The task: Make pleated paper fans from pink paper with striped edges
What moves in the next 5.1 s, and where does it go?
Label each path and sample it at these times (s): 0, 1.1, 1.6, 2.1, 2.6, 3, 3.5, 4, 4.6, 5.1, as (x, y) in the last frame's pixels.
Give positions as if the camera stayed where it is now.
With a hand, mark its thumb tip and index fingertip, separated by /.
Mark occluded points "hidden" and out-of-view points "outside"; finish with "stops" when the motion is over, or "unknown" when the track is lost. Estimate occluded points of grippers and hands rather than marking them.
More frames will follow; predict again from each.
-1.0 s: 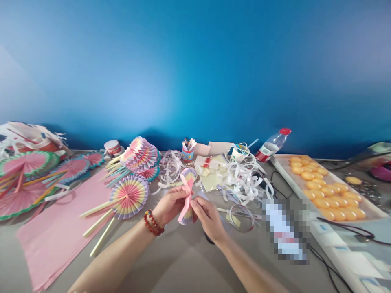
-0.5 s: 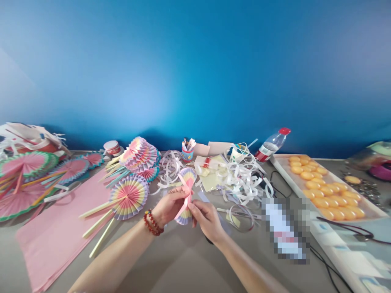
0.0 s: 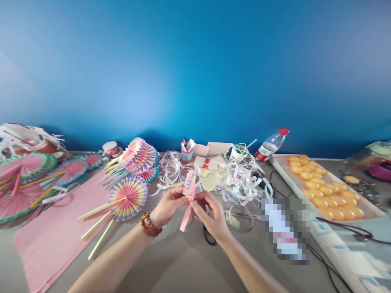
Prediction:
pink pleated paper fan without handles: (189, 198) (193, 198) (194, 199) (193, 199) (194, 200) (194, 200) stops
right hand: (193, 202)/(195, 202) (194, 199)/(196, 199) (196, 199)/(198, 197) (194, 200)/(196, 195) (196, 200)/(198, 196) (196, 200)/(198, 197) (198, 200)/(200, 196) (197, 202)/(200, 197) stops

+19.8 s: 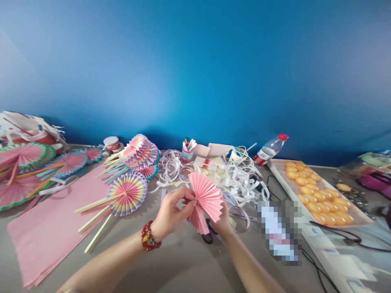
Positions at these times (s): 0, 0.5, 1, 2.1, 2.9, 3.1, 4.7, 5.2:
pink pleated paper fan without handles: (203, 202) (203, 203) (201, 202) (200, 209) (199, 206) (199, 206) (201, 207) (193, 202)

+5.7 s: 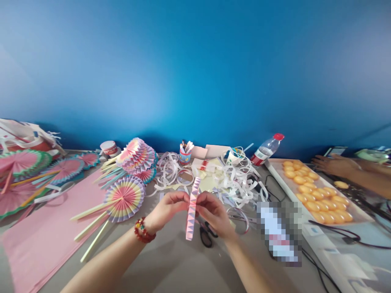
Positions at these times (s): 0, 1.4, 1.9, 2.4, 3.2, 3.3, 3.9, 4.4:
pink pleated paper fan without handles: (192, 207) (198, 209) (203, 226) (199, 231) (194, 230) (191, 229) (184, 227) (183, 221)
left hand: (192, 204)/(191, 209) (186, 202)/(189, 205) (190, 210)/(196, 213) (189, 212)/(195, 217) (195, 213)/(188, 220) (193, 213)/(187, 220) (192, 213)/(186, 217) (188, 207)/(188, 213)

